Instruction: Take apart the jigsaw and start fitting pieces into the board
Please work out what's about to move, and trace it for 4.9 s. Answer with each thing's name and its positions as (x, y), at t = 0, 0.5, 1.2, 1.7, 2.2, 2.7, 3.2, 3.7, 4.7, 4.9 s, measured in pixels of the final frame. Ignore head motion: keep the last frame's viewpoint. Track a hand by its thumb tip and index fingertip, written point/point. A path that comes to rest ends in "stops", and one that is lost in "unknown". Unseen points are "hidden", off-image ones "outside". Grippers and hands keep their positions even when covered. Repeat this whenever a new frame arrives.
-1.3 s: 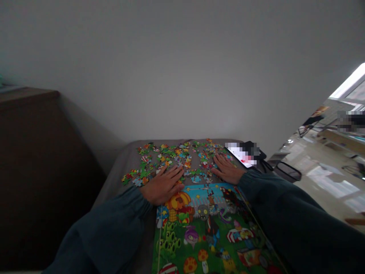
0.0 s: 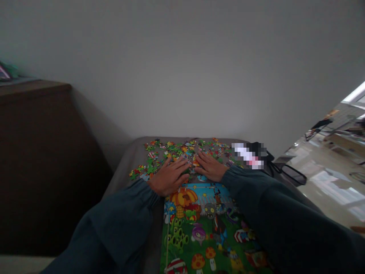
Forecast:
pile of loose jigsaw pieces: (184, 153) (185, 153) (192, 155) (190, 158) (193, 156) (196, 156) (195, 155) (193, 157) stops
left hand: (189, 176)/(192, 166) (189, 175)/(191, 164) (181, 168)/(177, 156) (165, 156)/(160, 150) (186, 172)/(181, 160) (182, 165)/(178, 154) (186, 167)/(184, 155) (216, 223)/(221, 199) (223, 237)/(224, 208) (223, 239)/(225, 209)
right hand: (193, 170)/(195, 156) (199, 167)/(198, 152) (194, 186)/(188, 168) (193, 202)/(186, 179) (214, 189)/(207, 172) (238, 165)/(231, 158) (226, 179)/(224, 166) (227, 176)/(222, 164) (226, 191)/(215, 175) (224, 193)/(213, 179)

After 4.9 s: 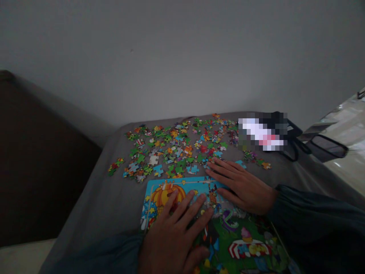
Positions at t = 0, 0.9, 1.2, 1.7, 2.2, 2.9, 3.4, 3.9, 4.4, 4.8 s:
left hand: (211, 253)/(217, 213) (213, 254)/(216, 216) (183, 198)/(185, 180) (181, 194)/(182, 176) (179, 192)/(181, 174) (178, 190)/(181, 174) (183, 182)/(186, 171) (182, 180)/(186, 172) (182, 181)/(187, 170) (156, 131)/(157, 124)
right hand: (219, 190)/(205, 173) (229, 175)/(242, 184) (225, 181)/(246, 191) (220, 209)/(212, 178) (216, 206)/(210, 177) (214, 185)/(210, 172) (219, 185)/(213, 177) (221, 182)/(214, 177) stops

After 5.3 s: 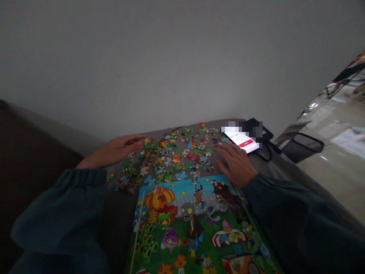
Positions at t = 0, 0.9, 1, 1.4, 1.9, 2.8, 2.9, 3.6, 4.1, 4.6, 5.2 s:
left hand: (144, 144)/(147, 139) (149, 149)/(152, 142) (149, 149)/(152, 142) (148, 149)/(150, 143) (149, 149)/(152, 143) (142, 147)/(150, 138) (143, 147)/(150, 138) (168, 159)/(172, 151) (145, 167)/(147, 159) (147, 176)/(151, 166) (146, 177)/(150, 165)
right hand: (217, 161)/(213, 150) (230, 148)/(228, 138) (236, 145)/(239, 131) (236, 144)/(251, 128) (239, 141)/(255, 129) (216, 138)/(216, 136) (212, 140)/(212, 139) (242, 167)/(234, 156) (217, 157)/(214, 151) (224, 160)/(219, 155) (230, 156)/(227, 157)

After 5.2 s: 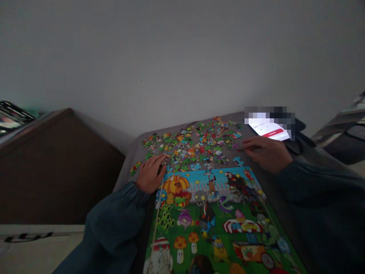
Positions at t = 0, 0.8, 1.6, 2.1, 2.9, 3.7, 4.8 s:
purple and green jigsaw piece: (239, 145) (237, 146) (242, 142) (242, 142) (210, 188) (215, 189) (210, 191)
white and green jigsaw piece: hidden hidden hidden (212, 129) (204, 197) (202, 192) (203, 196)
left hand: (165, 166)/(168, 156) (165, 165)/(167, 157) (222, 142)/(221, 134) (217, 136)/(212, 129) (197, 186)/(204, 181) (196, 195)/(202, 177) (203, 198)/(200, 183)
right hand: (246, 149)/(243, 150) (236, 151)/(231, 143) (241, 145)/(235, 139) (241, 144)/(235, 138) (220, 190)/(212, 189) (221, 193)/(215, 188) (218, 192)/(214, 189)

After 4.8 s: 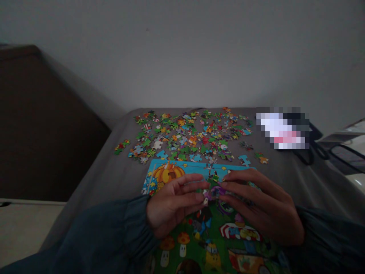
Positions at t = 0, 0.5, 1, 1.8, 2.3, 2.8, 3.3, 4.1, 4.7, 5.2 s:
purple and green jigsaw piece: (216, 192) (212, 199) (209, 201) (206, 200) (210, 205) (218, 203) (218, 205) (219, 185) (220, 184) (219, 197)
white and green jigsaw piece: (205, 196) (202, 203) (203, 204) (202, 201) (204, 202) hidden hidden hidden hidden hidden
gray and green jigsaw piece: hidden hidden hidden hidden hidden hidden hidden hidden (172, 141) (203, 190)
left hand: (205, 199)/(201, 179) (214, 207)/(203, 190) (215, 219)/(210, 175) (208, 198)/(211, 176) (207, 206)/(208, 174) (211, 211)/(221, 188) (207, 209)/(211, 188) (187, 152)/(186, 146) (179, 145)/(178, 144) (209, 198)/(202, 193)
right hand: (227, 195)/(222, 190) (222, 203)/(216, 203) (219, 207)/(211, 205) (214, 206)/(206, 203) (209, 208)/(205, 205) (211, 206)/(209, 210) (215, 206)/(214, 209) (217, 188)/(216, 191) (219, 189)/(217, 191) (218, 201)/(216, 202)

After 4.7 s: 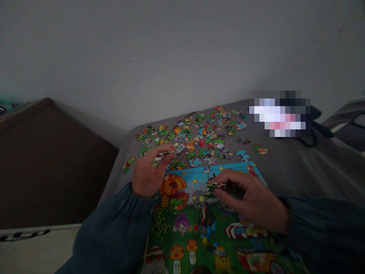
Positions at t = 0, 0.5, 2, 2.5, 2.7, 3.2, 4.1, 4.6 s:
purple and green jigsaw piece: (216, 185) (216, 198) (215, 193) (211, 194) (195, 178) (203, 186) (210, 195) (209, 200)
gray and green jigsaw piece: (167, 152) (202, 194) (208, 195) (204, 190) (216, 177) (220, 187) (219, 191) (220, 198)
left hand: (173, 155)/(173, 154) (208, 200)/(202, 197) (209, 202)/(211, 201) (204, 196)/(205, 196) (196, 181)/(190, 186) (202, 188)/(193, 193) (207, 201)/(201, 206) (207, 204)/(209, 204)
right hand: (215, 191)/(214, 192) (216, 202)/(214, 204) (213, 199)/(210, 204) (212, 205)/(211, 207) (216, 184)/(224, 185) (214, 193)/(215, 192) (217, 198)/(214, 201) (217, 201)/(215, 204)

